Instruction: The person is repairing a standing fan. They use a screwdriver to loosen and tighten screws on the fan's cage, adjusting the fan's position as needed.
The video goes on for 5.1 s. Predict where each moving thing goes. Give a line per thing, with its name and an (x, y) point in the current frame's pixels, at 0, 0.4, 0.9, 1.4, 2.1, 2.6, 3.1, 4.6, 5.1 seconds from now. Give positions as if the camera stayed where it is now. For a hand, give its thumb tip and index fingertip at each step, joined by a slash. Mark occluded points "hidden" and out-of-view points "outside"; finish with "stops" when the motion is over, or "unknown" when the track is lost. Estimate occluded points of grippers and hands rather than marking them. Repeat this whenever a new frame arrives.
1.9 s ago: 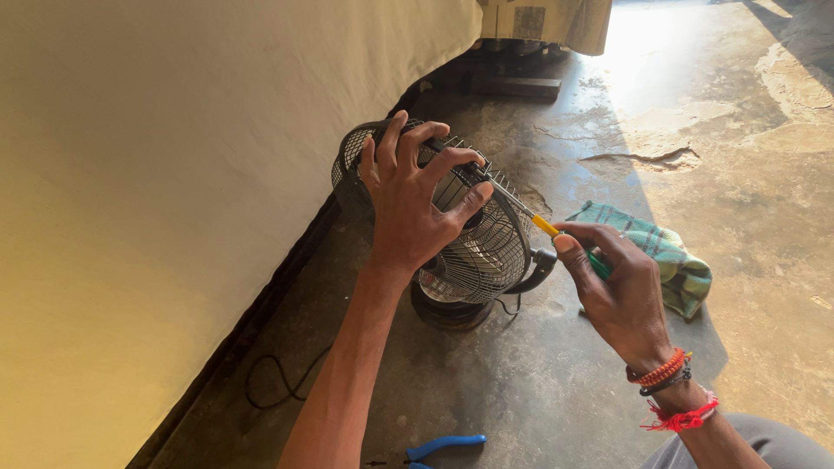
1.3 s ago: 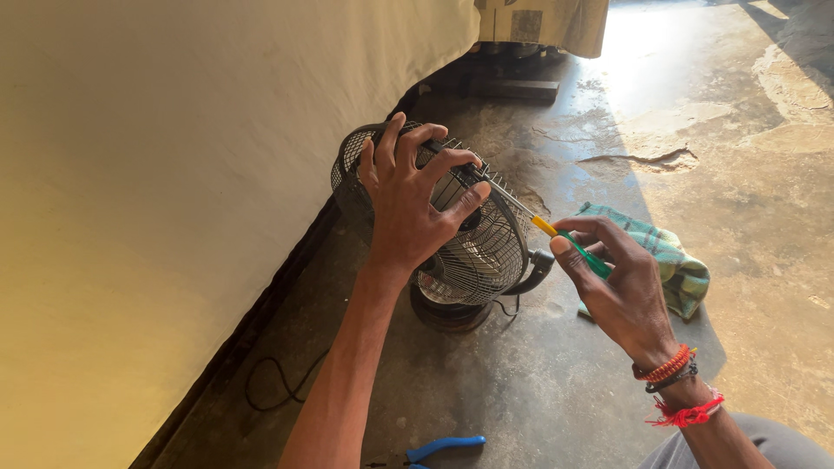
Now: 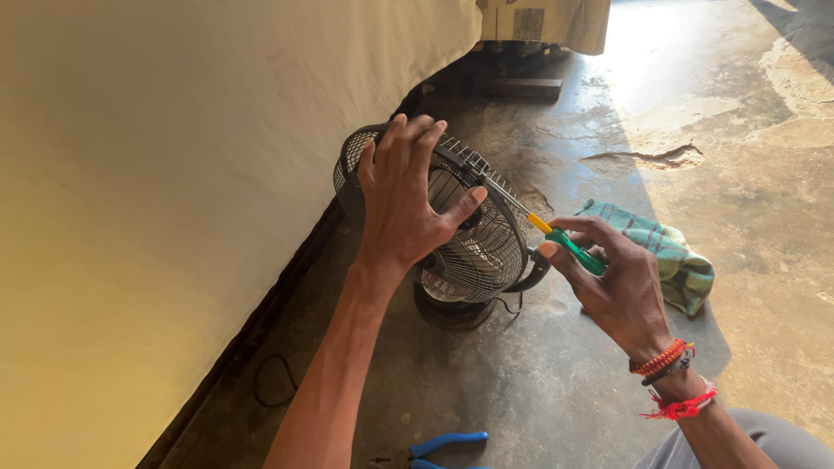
left hand: (485, 194)/(452, 131) (484, 201)/(422, 123) stops
right hand: (548, 251)/(558, 221) (552, 241)/(556, 213) (553, 240)/(555, 224) (561, 239)/(561, 222) (561, 240)/(559, 220) (561, 241)/(557, 216) (556, 246)/(555, 223) (551, 253)/(555, 225) (550, 260)/(556, 231)

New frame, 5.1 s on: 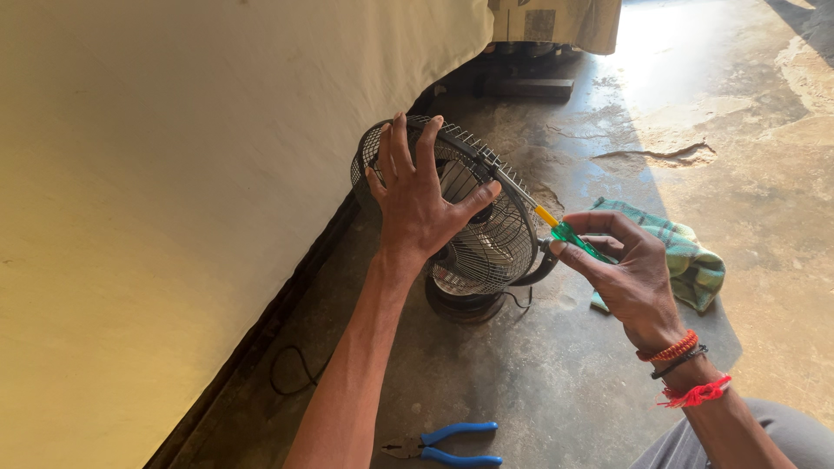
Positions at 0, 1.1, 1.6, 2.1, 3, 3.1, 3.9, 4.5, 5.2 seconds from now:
green screwdriver handle: (582, 245) (577, 249) (576, 249) (590, 240) (572, 231) (576, 233) (579, 236) (573, 228) (566, 228)
metal screwdriver shaft with yellow sleeve: (526, 198) (526, 200) (528, 201) (529, 195) (520, 181) (524, 186) (522, 198) (519, 190) (516, 191)
left hand: (497, 193)/(439, 121) (497, 192)/(439, 119) (504, 189)/(441, 122) (518, 202)/(447, 123) (528, 202)/(477, 132) (532, 204)/(477, 133) (517, 203)/(453, 148) (511, 196)/(455, 140) (517, 203)/(460, 147)
right hand: (558, 252)/(564, 224) (561, 244)/(556, 227) (560, 238)/(555, 223) (564, 229)/(566, 224) (550, 211)/(553, 218) (553, 215)/(558, 220) (548, 240)/(562, 217) (540, 223)/(556, 215) (537, 223)/(554, 221)

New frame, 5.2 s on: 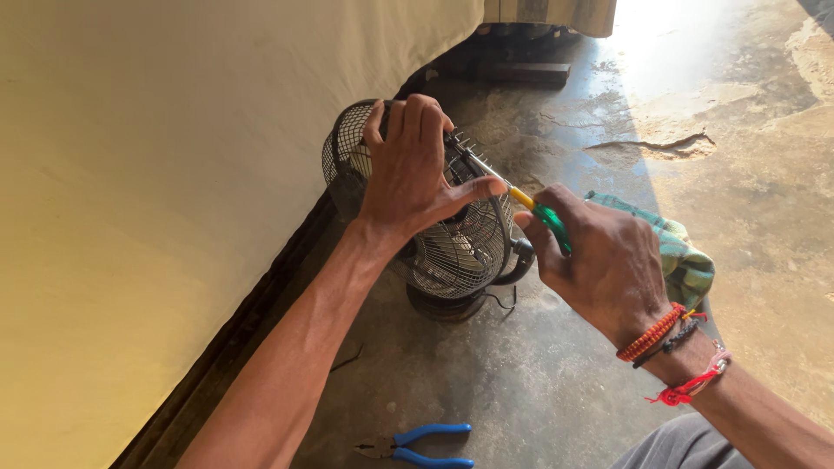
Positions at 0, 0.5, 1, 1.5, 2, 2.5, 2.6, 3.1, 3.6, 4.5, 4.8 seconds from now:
green screwdriver handle: (554, 225) (553, 221) (564, 230) (568, 234) (581, 234) (574, 217) (573, 219) (594, 231) (583, 231) (594, 239) (513, 212)
metal screwdriver shaft with yellow sleeve: (502, 182) (504, 180) (507, 181) (504, 180) (516, 189) (512, 178) (512, 178) (520, 182) (514, 183) (528, 185) (489, 152)
left hand: (504, 195)/(446, 132) (510, 195)/(447, 130) (508, 195)/(461, 135) (508, 197)/(457, 137) (512, 200)/(460, 136) (511, 193)/(460, 135) (511, 192)/(460, 134) (514, 195)/(459, 137) (516, 197)/(461, 137) (512, 190)/(466, 132) (500, 138)/(500, 138)
right hand: (522, 218)/(542, 217) (523, 209)/(540, 207) (528, 222)/(539, 196) (531, 218)/(542, 197) (546, 236)/(557, 210) (544, 222)/(555, 194) (547, 223)/(552, 194) (563, 224)/(559, 202) (551, 227)/(555, 198) (565, 226)/(561, 201) (522, 194)/(506, 177)

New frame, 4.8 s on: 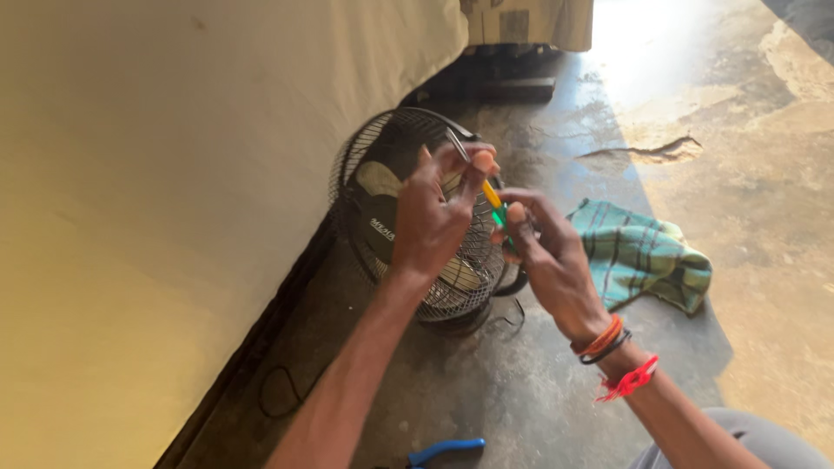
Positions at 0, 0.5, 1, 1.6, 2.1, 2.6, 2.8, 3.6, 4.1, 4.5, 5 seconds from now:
green screwdriver handle: (504, 227) (500, 250) (516, 221) (524, 255) (536, 241) (537, 239) (539, 237) (559, 240) (548, 239) (561, 238) (548, 247)
metal screwdriver shaft with yellow sleeve: (477, 171) (407, 117) (467, 208) (471, 198) (474, 191) (489, 192) (491, 191) (527, 192) (516, 192) (516, 189) (508, 193)
left hand: (487, 157)/(487, 156) (396, 90)/(421, 104) (465, 211)/(463, 201) (492, 229)/(488, 218) (476, 181)/(473, 186) (491, 187)/(495, 181) (499, 183)/(501, 184) (490, 246)/(486, 128) (474, 250)/(478, 141) (470, 255)/(474, 141) (471, 259)/(474, 148)
right hand: (511, 209)/(496, 193) (506, 233)/(485, 228) (519, 224)/(505, 208) (497, 249)/(497, 222) (512, 238)/(511, 213) (518, 235)/(515, 212) (518, 232)/(515, 213) (542, 227)/(546, 222) (532, 229)/(534, 221) (538, 227)/(543, 214) (524, 237)/(534, 219)

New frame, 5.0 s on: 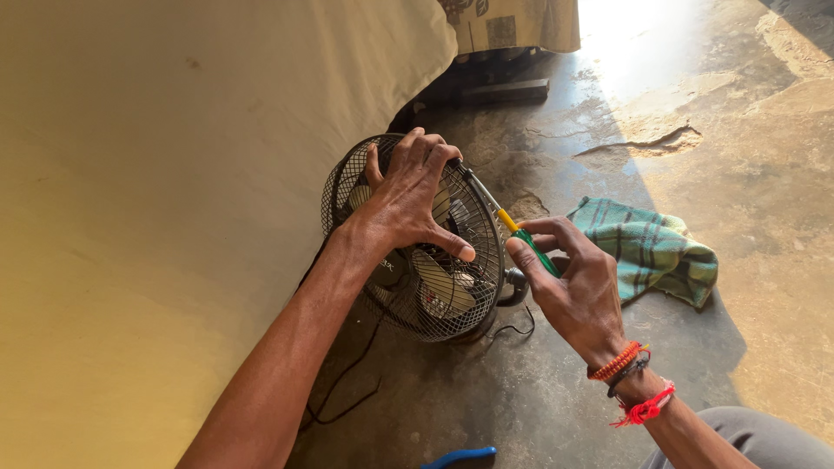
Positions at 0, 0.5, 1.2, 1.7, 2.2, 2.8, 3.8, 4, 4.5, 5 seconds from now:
green screwdriver handle: (538, 254) (555, 244) (561, 244) (553, 249) stops
left hand: (465, 271)/(459, 160) (471, 275)/(451, 159) (458, 273)/(444, 169) (458, 272)/(443, 168) (459, 271)/(442, 170) (460, 274)/(436, 166) (462, 274)/(443, 171) stops
right hand: (513, 246)/(522, 227) (524, 237)/(532, 220) (529, 238)/(533, 221) (528, 243)/(527, 230) (523, 243)/(531, 223) (524, 243)/(528, 223) (521, 248)/(526, 221) (531, 236)/(530, 223) (533, 235)/(531, 223) (520, 250)/(528, 219)

